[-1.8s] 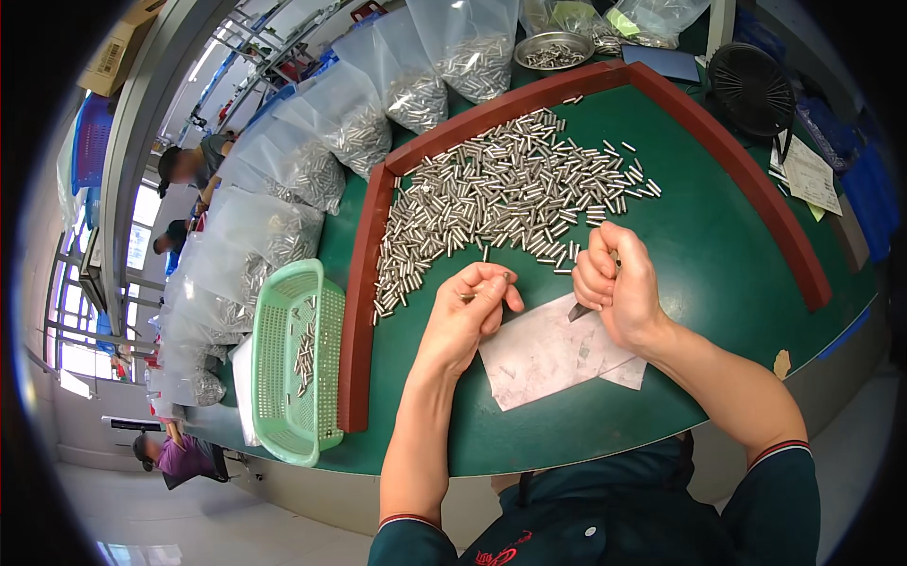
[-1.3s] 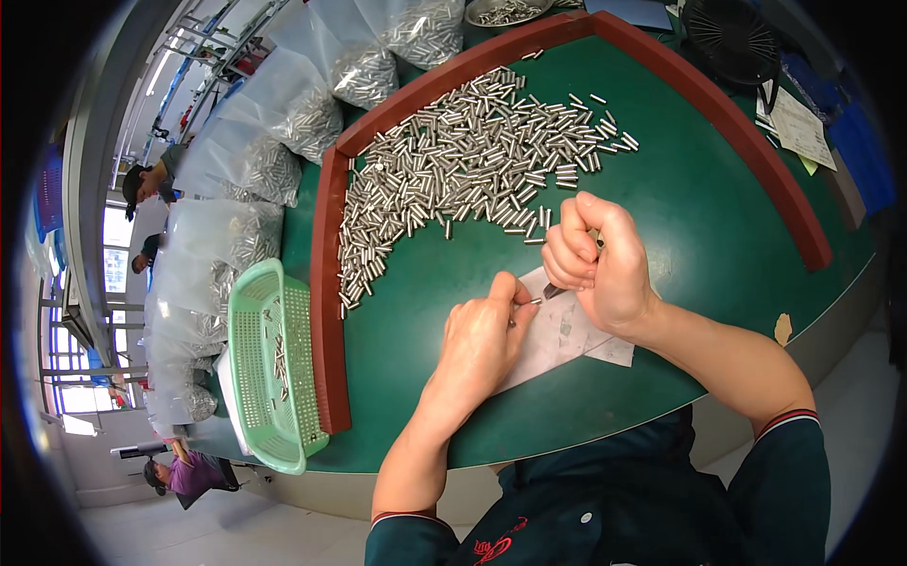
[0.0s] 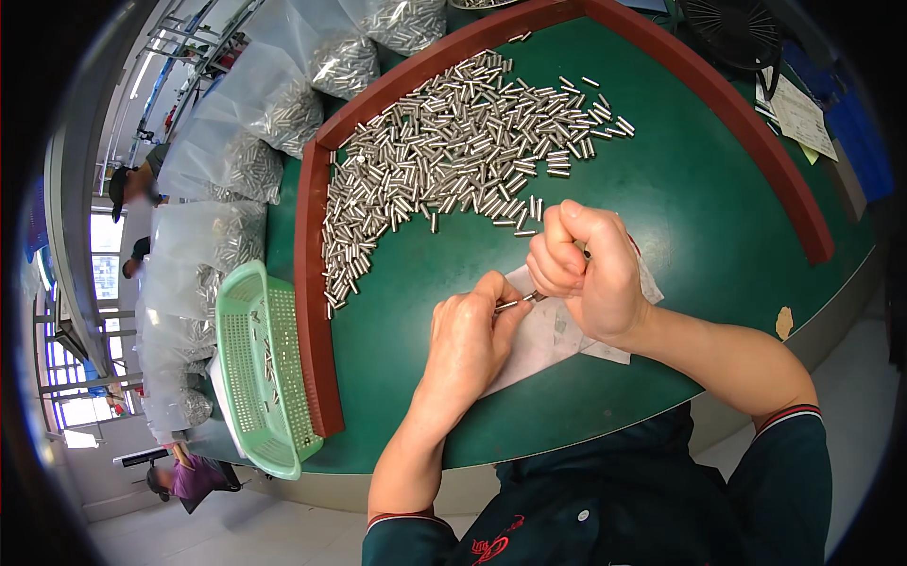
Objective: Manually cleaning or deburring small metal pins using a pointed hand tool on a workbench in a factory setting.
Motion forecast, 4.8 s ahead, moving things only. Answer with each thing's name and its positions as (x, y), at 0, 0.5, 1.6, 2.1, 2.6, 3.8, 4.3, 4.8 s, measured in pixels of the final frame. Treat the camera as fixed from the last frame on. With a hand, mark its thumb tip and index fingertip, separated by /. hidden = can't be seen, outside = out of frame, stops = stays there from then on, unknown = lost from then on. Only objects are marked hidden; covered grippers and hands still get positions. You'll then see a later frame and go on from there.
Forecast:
small metal pin: (516, 301) (517, 302) (471, 262) hidden hidden hidden hidden hidden
left hand: (520, 304)/(505, 305) (520, 303)/(504, 308) (455, 262)/(475, 251) (414, 231)/(417, 247) (409, 232)/(415, 240) (427, 212)/(414, 217) (401, 246)/(401, 244) (410, 242)/(420, 231)

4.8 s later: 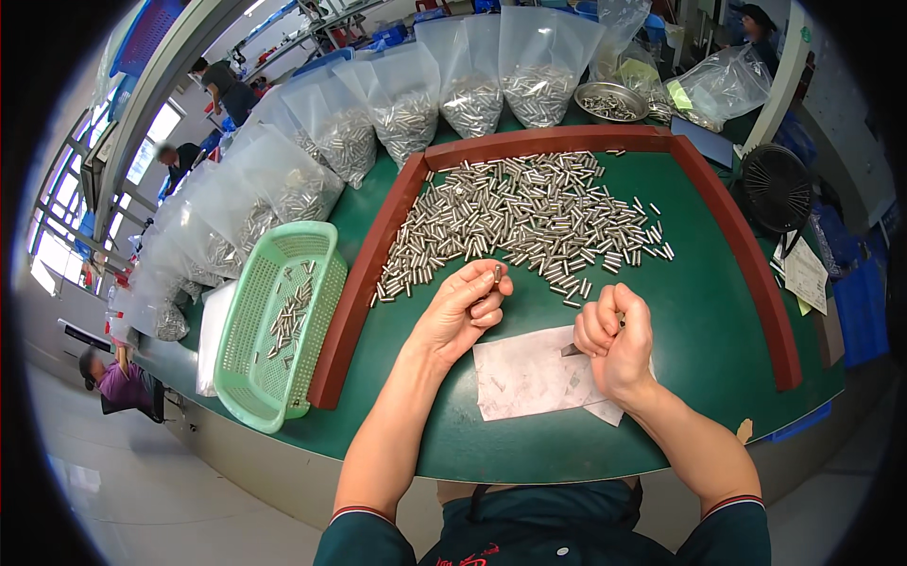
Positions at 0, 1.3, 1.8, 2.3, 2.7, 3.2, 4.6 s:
small metal pin: hidden hidden hidden (502, 276) (505, 280) (547, 352) (549, 351)
left hand: (487, 275)/(496, 270) (496, 298)/(487, 284) (494, 288)/(479, 289) (493, 277)/(499, 275) (498, 283)/(507, 284) (537, 358)/(528, 349) (541, 352)/(532, 350)

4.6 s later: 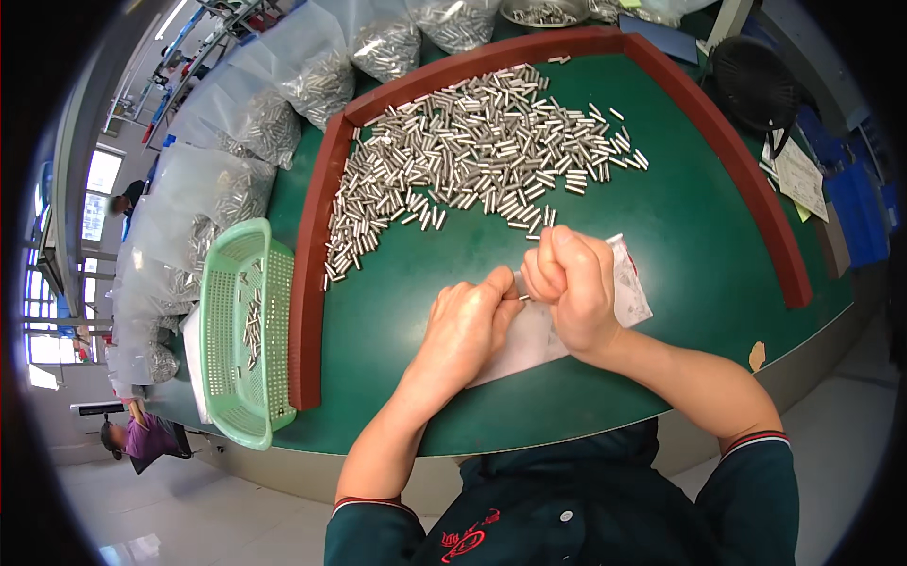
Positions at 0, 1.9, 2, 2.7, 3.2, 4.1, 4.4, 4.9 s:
pile of small metal pins: (465, 149) (470, 155) (469, 153) (479, 165) (482, 184) (467, 160) (471, 156) (479, 149)
left hand: (514, 302)/(502, 301) (412, 163)/(382, 128) (413, 163)/(386, 129) (493, 226)/(461, 161) (506, 126)/(493, 82) (577, 181)/(568, 119) unknown
right hand: (551, 234)/(563, 287) (570, 225)/(579, 276) (569, 227)/(578, 278) unknown

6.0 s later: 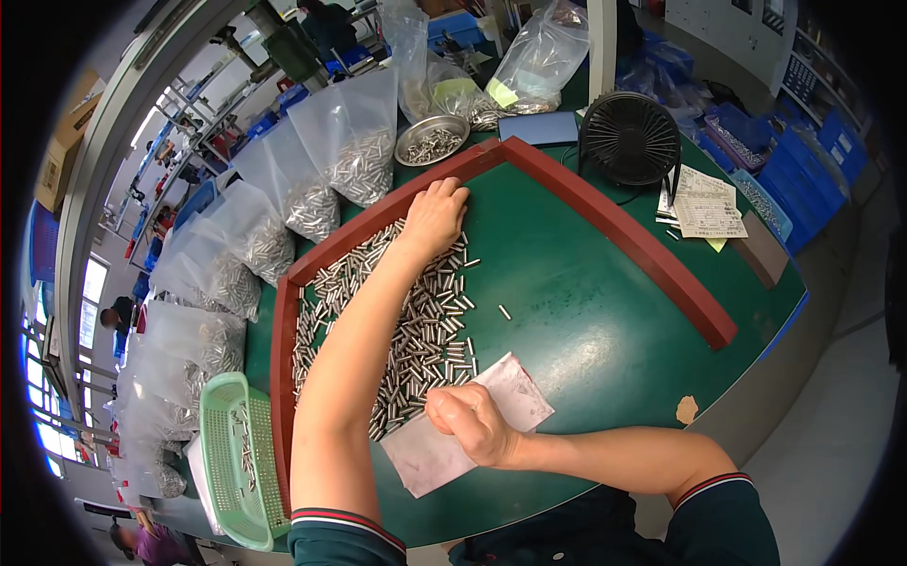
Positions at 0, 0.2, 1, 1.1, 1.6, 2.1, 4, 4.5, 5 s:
pile of small metal pins: (407, 318) (405, 317) (398, 328) (396, 332) (394, 318) (367, 330) stops
small metal pin: hidden hidden hidden hidden hidden hidden (369, 381) (352, 393) hidden
left hand: (461, 209)/(463, 195) (454, 219)/(448, 208) (468, 262)/(461, 250) (480, 250)/(474, 236) (406, 346)/(410, 328) (387, 396)/(381, 393) (357, 383)/(376, 375) (337, 383)/(356, 387) (395, 384)/(380, 382)
right hand: (434, 396)/(450, 424) (432, 399)/(447, 422) (427, 404)/(443, 423) (425, 407)/(441, 425) (426, 421)/(444, 433) (451, 375)/(471, 410) unknown

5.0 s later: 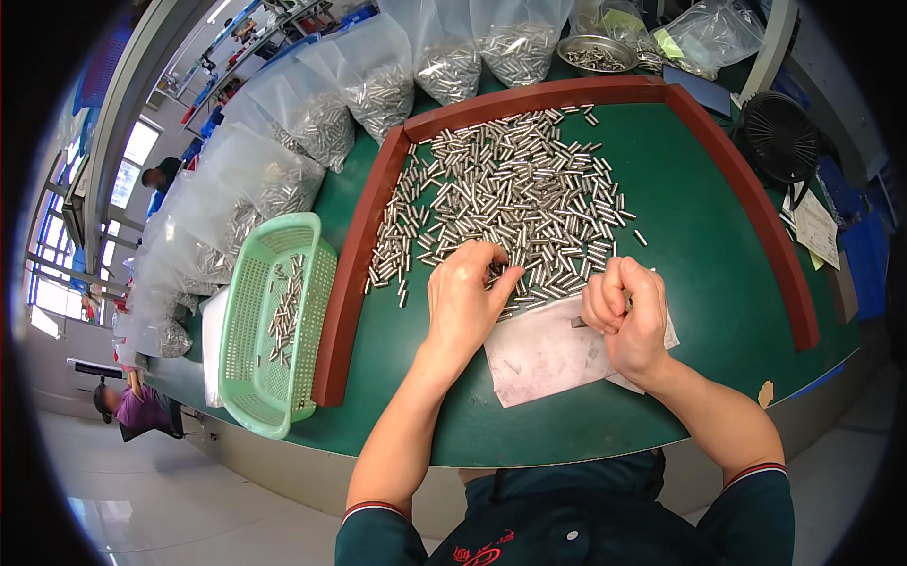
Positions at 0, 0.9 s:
left hand: (509, 272)/(493, 264) (493, 263)/(496, 254)

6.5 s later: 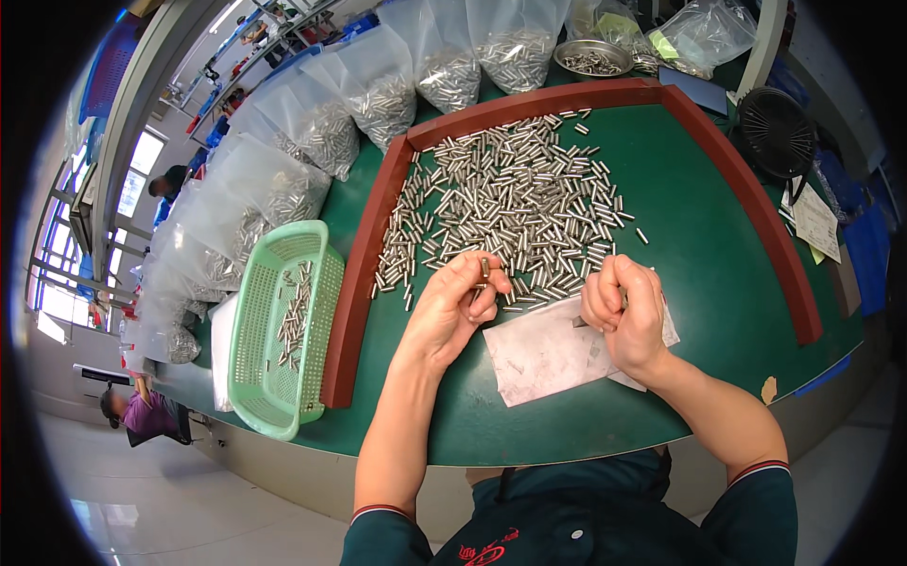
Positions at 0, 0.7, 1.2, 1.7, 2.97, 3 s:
small metal pin: hidden hidden (486, 273) (488, 269) (547, 289) (547, 289)
left hand: (473, 257)/(490, 265) (505, 312)/(502, 305) (478, 273)/(482, 266) (477, 267)/(486, 264) (539, 298)/(541, 291) (539, 299)/(540, 292)
right hand: (612, 261)/(618, 306) (615, 258)/(618, 304) (616, 257)/(617, 306) (616, 258)/(618, 305) (556, 296)/(557, 290) (556, 296)/(557, 291)

